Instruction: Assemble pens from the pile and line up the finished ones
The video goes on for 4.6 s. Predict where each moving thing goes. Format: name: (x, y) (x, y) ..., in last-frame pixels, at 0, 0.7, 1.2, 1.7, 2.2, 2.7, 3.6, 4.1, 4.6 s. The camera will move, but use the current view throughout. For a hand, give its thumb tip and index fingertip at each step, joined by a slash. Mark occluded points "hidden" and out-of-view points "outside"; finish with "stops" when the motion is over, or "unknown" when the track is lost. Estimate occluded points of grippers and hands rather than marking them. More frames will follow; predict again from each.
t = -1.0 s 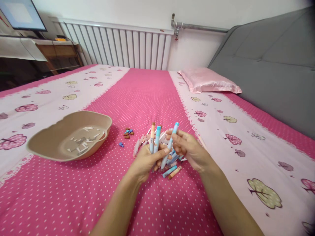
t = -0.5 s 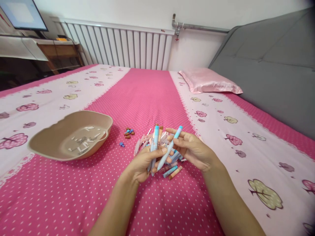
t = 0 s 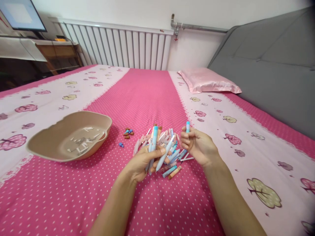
pale pen with blue cap: (166, 152) (163, 154) (165, 153) (168, 147) (168, 147) (171, 136) hidden hidden hidden
lavender-blue pen with blue cap: (154, 144) (154, 145) (155, 144) (155, 144) (155, 144) (149, 140) (171, 141) stops
peach pen with brown-tipped cap: (158, 136) hidden hidden hidden hidden (147, 136) (163, 141) (162, 140) (154, 139)
grey-blue pen with peach cap: (150, 146) (150, 143) (151, 142) (150, 141) (150, 142) (144, 139) (156, 142) (155, 143) (149, 139)
left hand: (167, 149)/(167, 152) (168, 149)/(164, 154) (170, 150)/(166, 153) (169, 150)/(165, 154) (170, 150)/(165, 154) (155, 147)/(152, 148) (171, 150)/(167, 156) (174, 154)/(165, 158) (170, 149)/(168, 147)
right hand: (184, 132)/(184, 129) (187, 125)/(198, 134) (177, 126)/(174, 132) (173, 129)/(170, 133) (169, 134)/(168, 138) (172, 140)/(175, 134) (169, 134)/(170, 138) (165, 137)/(171, 144) (168, 135)/(166, 139)

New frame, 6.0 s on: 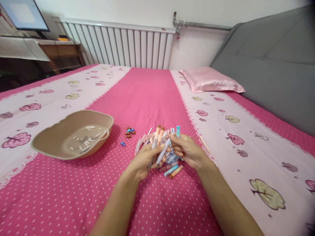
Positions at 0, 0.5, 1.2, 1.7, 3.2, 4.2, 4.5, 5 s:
lavender-blue pen with blue cap: (164, 151) (154, 150) hidden hidden hidden hidden hidden hidden
peach pen with brown-tipped cap: (159, 140) (150, 135) (149, 134) (166, 140) (166, 142) (170, 144) (167, 151) (165, 156)
grey-blue pen with peach cap: (155, 142) (145, 138) (145, 137) (159, 143) (158, 141) (162, 142) (162, 145) (162, 146)
left hand: (167, 144)/(169, 151) (161, 140)/(158, 144) (162, 142)/(159, 142) (172, 150)/(171, 152) (169, 142)/(171, 151) (173, 145)/(172, 154) (173, 148)/(172, 157) (172, 149)/(171, 160)
right hand: (170, 135)/(173, 140) (176, 128)/(181, 134) (173, 132)/(176, 141) (164, 141)/(165, 143) (173, 130)/(171, 135) (170, 134)/(168, 139) (182, 127)/(181, 127) (184, 125)/(192, 133)

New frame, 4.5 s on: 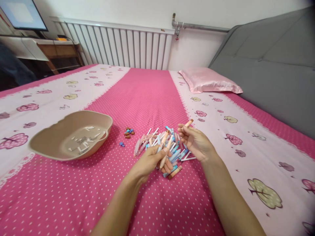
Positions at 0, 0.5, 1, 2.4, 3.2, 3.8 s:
grey-blue pen with peach cap: (161, 146) (161, 146) (146, 136) (170, 141) (176, 143) (169, 142)
left hand: (173, 148)/(171, 158) (171, 149)/(170, 160) (153, 138)/(154, 149) (174, 150)/(170, 158) (173, 151)/(172, 159) (169, 144)/(173, 154)
right hand: (181, 128)/(180, 128) (183, 125)/(191, 134) unknown

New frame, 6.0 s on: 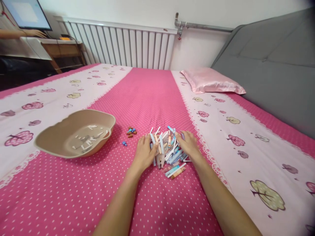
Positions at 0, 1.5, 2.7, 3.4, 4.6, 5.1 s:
left hand: (157, 142)/(155, 137) (134, 133)/(135, 136) (187, 135)/(182, 183) (164, 143)/(160, 176) (163, 136)/(160, 164) (162, 140)/(167, 169)
right hand: (176, 133)/(181, 131) (184, 134)/(186, 138) unknown

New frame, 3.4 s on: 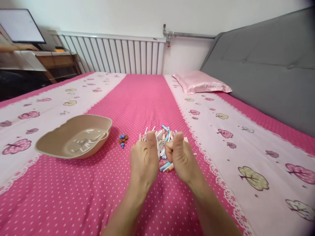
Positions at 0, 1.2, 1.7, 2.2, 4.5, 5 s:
left hand: (152, 131)/(152, 161) (154, 130)/(154, 156) (153, 133)/(159, 159) (154, 132)/(149, 159) unknown
right hand: (177, 132)/(172, 163) (165, 130)/(167, 156) (170, 132)/(165, 156) (183, 129)/(172, 155) (163, 130)/(165, 156) (164, 130)/(164, 156)

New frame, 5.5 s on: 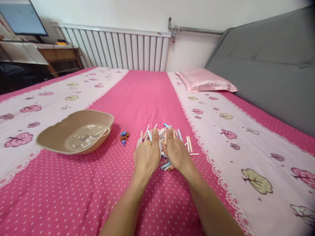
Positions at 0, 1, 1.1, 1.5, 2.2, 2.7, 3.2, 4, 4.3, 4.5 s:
pile of pastel pen parts: (163, 144) (163, 144) (163, 144) (163, 144) (163, 144) (163, 144) (163, 144) (168, 143) (170, 144) (170, 143)
pale blue pen barrel: hidden (152, 137) (152, 137) (152, 137) (152, 137) (154, 136) (150, 135) (147, 136) (147, 134) (146, 133)
left hand: (156, 130)/(157, 157) (152, 127)/(145, 154) (153, 133)/(145, 153) (149, 146)/(146, 152) (156, 140)/(150, 140) (153, 140)/(151, 139) (150, 142)/(150, 142) (147, 142)/(148, 146) (149, 140)/(151, 141) (147, 139)/(148, 141)
right hand: (168, 129)/(168, 156) (175, 133)/(181, 145) (184, 137)/(184, 138) (187, 139)/(185, 141) (175, 136)/(177, 134) (176, 137)/(178, 136) (177, 135)/(176, 136) (150, 155)/(150, 134) (159, 149)/(162, 131) (165, 145)/(170, 129)

